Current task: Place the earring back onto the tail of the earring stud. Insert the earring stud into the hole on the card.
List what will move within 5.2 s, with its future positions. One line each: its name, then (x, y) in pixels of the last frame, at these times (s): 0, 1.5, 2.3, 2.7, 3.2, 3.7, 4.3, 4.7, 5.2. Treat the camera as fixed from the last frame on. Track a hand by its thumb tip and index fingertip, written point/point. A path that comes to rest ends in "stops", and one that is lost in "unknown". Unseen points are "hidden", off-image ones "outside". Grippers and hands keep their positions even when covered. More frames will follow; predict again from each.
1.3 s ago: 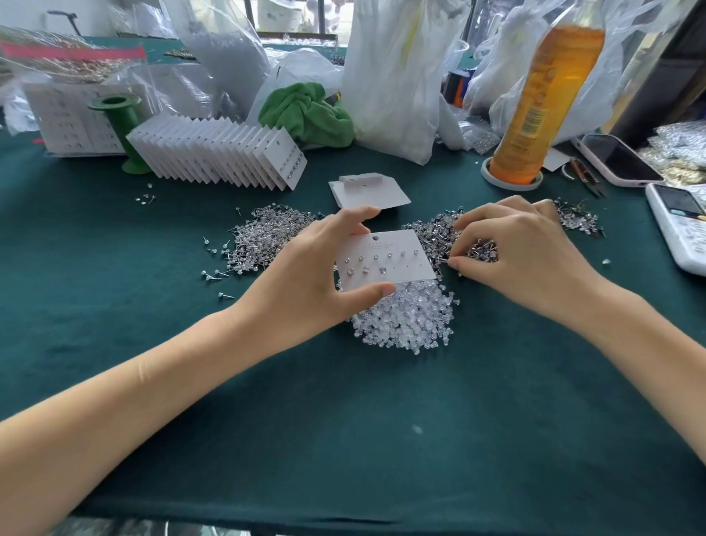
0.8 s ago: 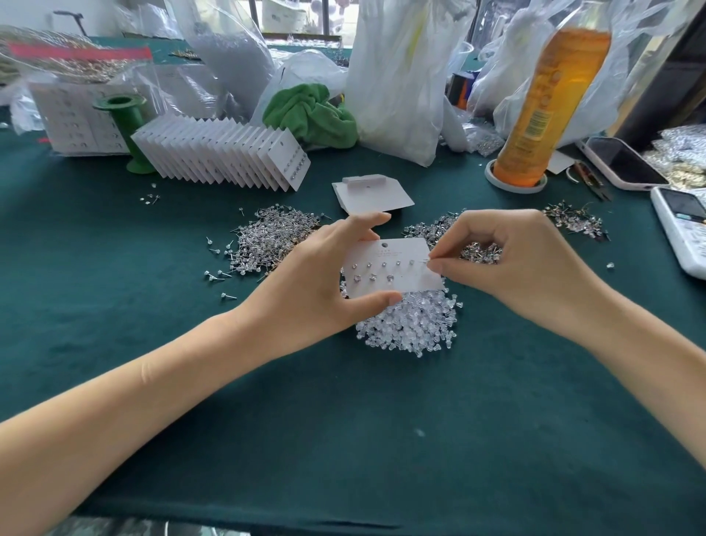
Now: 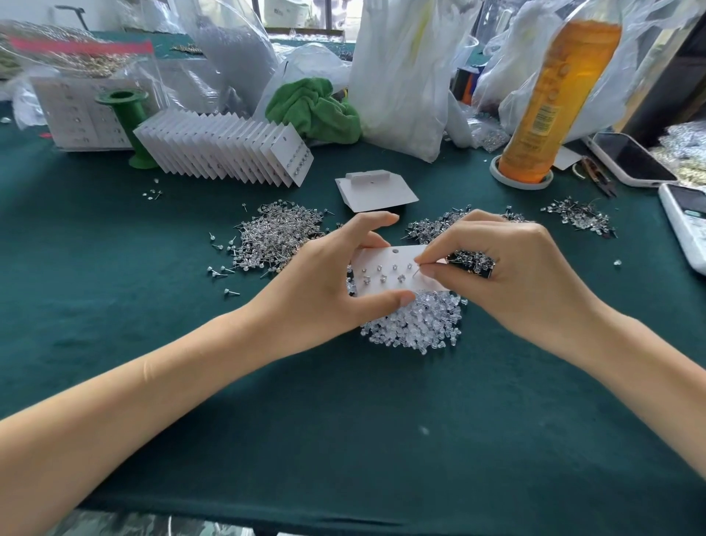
white earring display card: (398, 273) (379, 232) (404, 247) (406, 243) (408, 243) (439, 212) (432, 225) (427, 229) (412, 253)
silver rhinestone earring stud: (418, 267) (392, 235) hidden hidden hidden hidden hidden hidden hidden
left hand: (413, 298)/(400, 215) (400, 261)/(373, 174) (419, 284)/(395, 184) (424, 278)/(396, 182) (417, 280)/(395, 182) (351, 214)/(358, 211) (346, 269)/(351, 265) (348, 264)/(351, 261) (349, 265)/(343, 251)
right hand: (426, 277)/(418, 267) (414, 261)/(422, 278) (402, 258)/(395, 261) (400, 255)/(397, 255) (406, 256)/(415, 244) (431, 232)/(444, 214) (424, 249)/(453, 243) (421, 252)/(447, 243) (412, 270)/(422, 251)

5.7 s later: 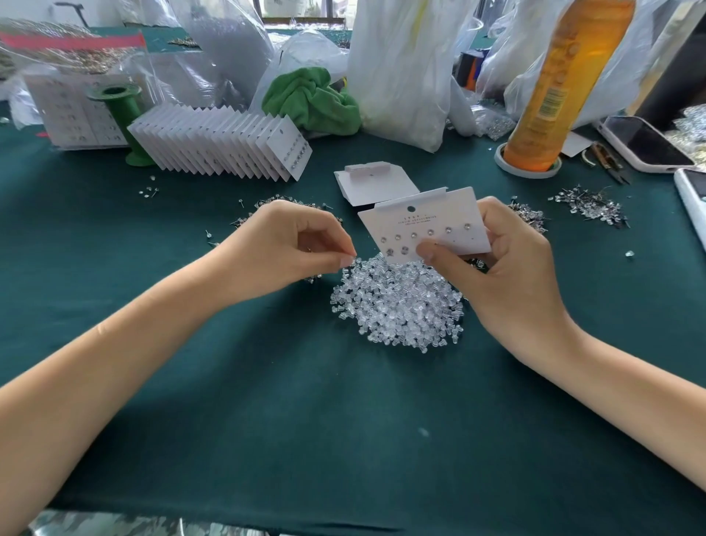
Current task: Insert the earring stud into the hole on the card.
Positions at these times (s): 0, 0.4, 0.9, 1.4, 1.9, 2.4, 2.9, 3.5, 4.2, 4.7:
white earring display card: (425, 225) (426, 225) (425, 224) (425, 225) (377, 315) (371, 325) (368, 327) (372, 317) (376, 321) (378, 323)
clear plastic earring back: hidden hidden hidden (351, 258) (380, 267) (383, 288) (383, 297) (384, 278) (383, 290) hidden
left hand: (349, 264)/(353, 257) (344, 258)/(356, 256) (352, 229)/(313, 252) (344, 254)/(348, 253) (376, 264)/(381, 259) (383, 287)/(390, 285) (383, 292)/(390, 293) (382, 277)/(387, 272) (387, 279)/(392, 285) (391, 282)/(392, 288)
right hand: (417, 247)/(431, 227) (419, 244)/(435, 224) (419, 243)/(433, 224) (420, 242)/(436, 225) (407, 279)/(400, 291) (398, 290)/(399, 301) (397, 290)/(395, 302) (399, 284)/(400, 299) stops

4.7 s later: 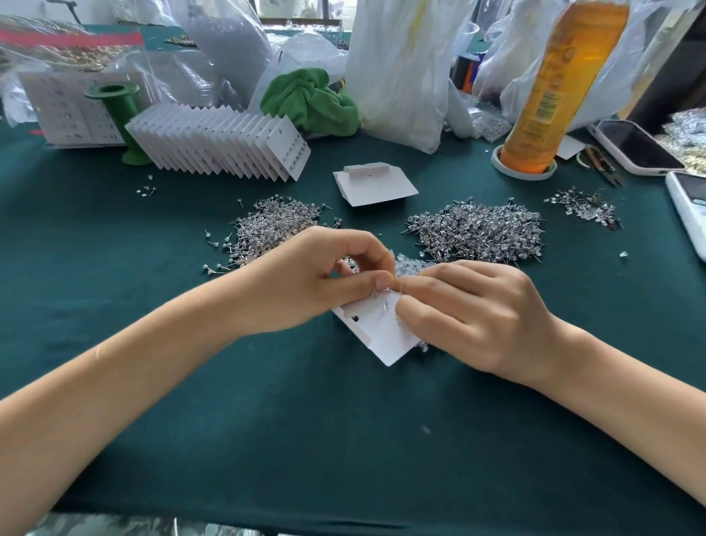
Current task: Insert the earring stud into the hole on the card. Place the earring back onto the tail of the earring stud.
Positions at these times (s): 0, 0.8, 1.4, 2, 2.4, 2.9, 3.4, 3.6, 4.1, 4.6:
white earring display card: (379, 322) (386, 284) (438, 218) (408, 247) (386, 293) (376, 314) stops
clear plastic earring back: hidden hidden (328, 283) (338, 238) (366, 235) (402, 263) (404, 273) hidden hidden hidden
left hand: (392, 281)/(394, 287) (382, 237)/(391, 241) (325, 287)/(335, 283) (332, 243)/(343, 236) (366, 240)/(370, 232) (396, 276)/(404, 260) (405, 284)/(412, 267) (402, 285)/(411, 269) (396, 285)/(403, 268) (402, 284)/(410, 271)
right hand: (401, 286)/(404, 301) (413, 251)/(410, 268) (435, 230)/(465, 220) (418, 254)/(436, 247) (430, 259)/(413, 274) (404, 274)/(402, 292) stops

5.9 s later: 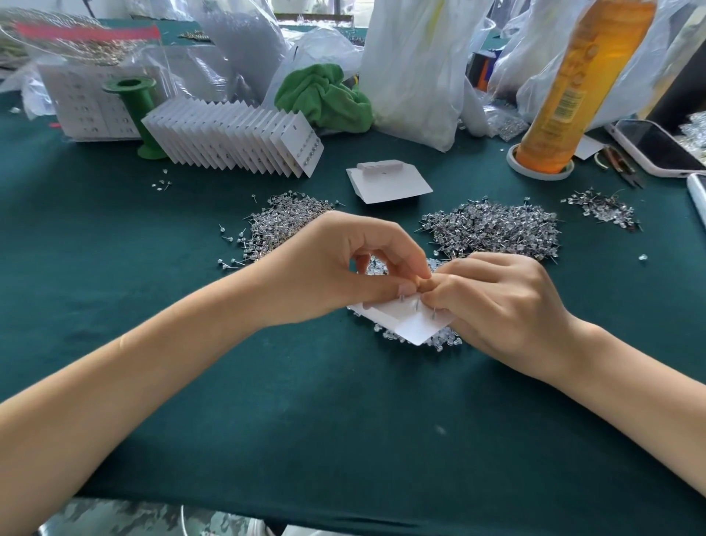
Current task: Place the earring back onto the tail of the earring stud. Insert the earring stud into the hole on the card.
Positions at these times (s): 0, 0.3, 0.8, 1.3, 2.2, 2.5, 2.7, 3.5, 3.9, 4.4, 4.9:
white earring display card: (405, 312) (407, 306) (406, 305) (408, 309) (400, 311) (400, 270) (434, 214) (375, 218) (382, 234) (387, 241) (399, 254)
silver rhinestone earring stud: hidden hidden hidden hidden hidden hidden hidden (382, 230) (390, 245) (395, 254) (412, 264)
silver rhinestone earring stud: hidden hidden hidden hidden hidden hidden hidden hidden (449, 252) (475, 223) hidden
left hand: (413, 292)/(428, 279) (416, 285)/(428, 268) (413, 284)/(423, 266) (414, 282)/(428, 270) (409, 290)/(411, 275) (375, 194)/(400, 189) (401, 211)/(407, 161) (391, 248)/(368, 175) (396, 266)/(376, 198) (401, 274)/(385, 204) (424, 288)/(407, 196)
right hand: (431, 274)/(443, 295) (433, 270)/(442, 288) (433, 271)/(435, 290) (429, 271)/(440, 292) (424, 267)/(434, 298) (417, 258)/(431, 263) (428, 233)/(447, 220) (454, 249)/(453, 242) (446, 253)/(457, 251) (476, 210)/(482, 219) (429, 248)/(438, 252)

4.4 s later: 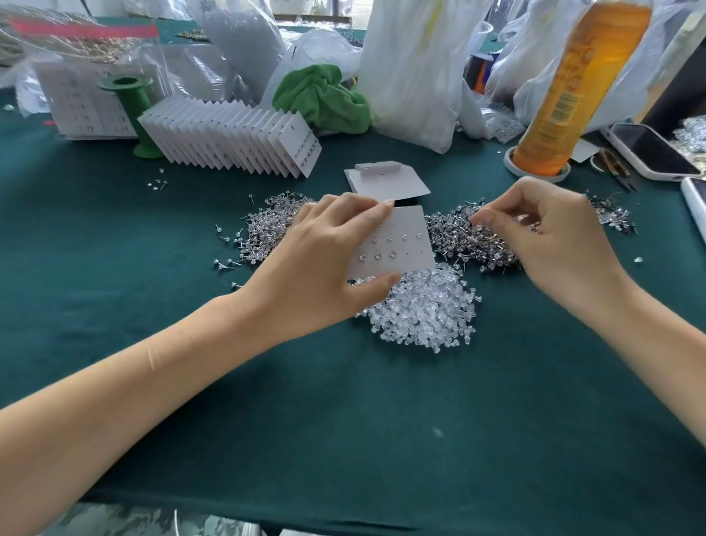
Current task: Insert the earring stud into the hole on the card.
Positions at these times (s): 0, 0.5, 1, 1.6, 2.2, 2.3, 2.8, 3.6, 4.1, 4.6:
white earring display card: (385, 242) (396, 255) (400, 260) (403, 262) (392, 244) (392, 246) (394, 250) (400, 251) (396, 243) (404, 253)
silver rhinestone earring stud: (393, 255) (410, 265) (412, 270) (416, 274) (401, 250) (401, 254) (403, 259) (410, 262) (407, 253) (415, 264)
silver rhinestone earring stud: (472, 224) hidden hidden hidden (416, 248) (416, 250) (419, 256) (426, 259) (421, 250) hidden
silver rhinestone earring stud: hidden hidden hidden hidden hidden hidden (477, 234) (439, 252) (438, 247) hidden
left hand: (398, 275)/(383, 205) (422, 290)/(405, 197) (428, 294)/(408, 197) (431, 297)/(410, 199) (417, 269)/(388, 177) (415, 273)/(390, 178) (414, 284)/(394, 181) (420, 283)/(405, 184) (417, 279)/(403, 179) (426, 289)/(414, 182)
right hand: (474, 212)/(480, 220) (427, 249)/(436, 253) (420, 256)/(431, 266) (411, 263)/(423, 261) (486, 268)/(486, 263) (482, 279)/(480, 269) (475, 242)/(477, 236) (442, 260)/(437, 253) (458, 235)/(441, 211) (429, 247)/(410, 238)

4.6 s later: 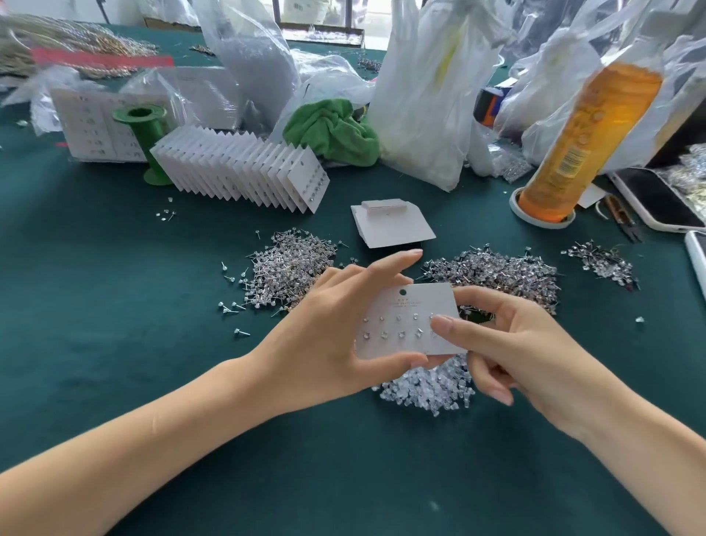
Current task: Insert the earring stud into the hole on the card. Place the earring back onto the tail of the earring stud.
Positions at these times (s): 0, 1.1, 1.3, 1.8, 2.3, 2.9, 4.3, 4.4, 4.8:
white earring display card: (408, 320) (458, 260) (447, 273) (440, 278) (441, 278) (424, 305) (401, 356) stops
silver rhinestone earring stud: (419, 333) (461, 281) (450, 290) (444, 296) (445, 296) (434, 318) hidden hidden hidden
clear plastic earring back: hidden hidden (366, 306) (366, 307) (364, 308) hidden (421, 321) (422, 316) (422, 315)
left hand: (428, 359)/(421, 248) (359, 294)/(364, 288) (361, 304)/(364, 299) (362, 298)/(360, 295) (360, 304)/(360, 301) (371, 286)/(379, 274) (416, 339)/(423, 318) (416, 334)/(426, 313) (417, 331)/(424, 312)
right hand: (434, 324)/(415, 300) (482, 288)/(482, 258) (472, 292)/(465, 265) (469, 298)/(457, 270) (468, 299)/(461, 272) (453, 324)/(454, 304) (427, 339)/(413, 341) stops

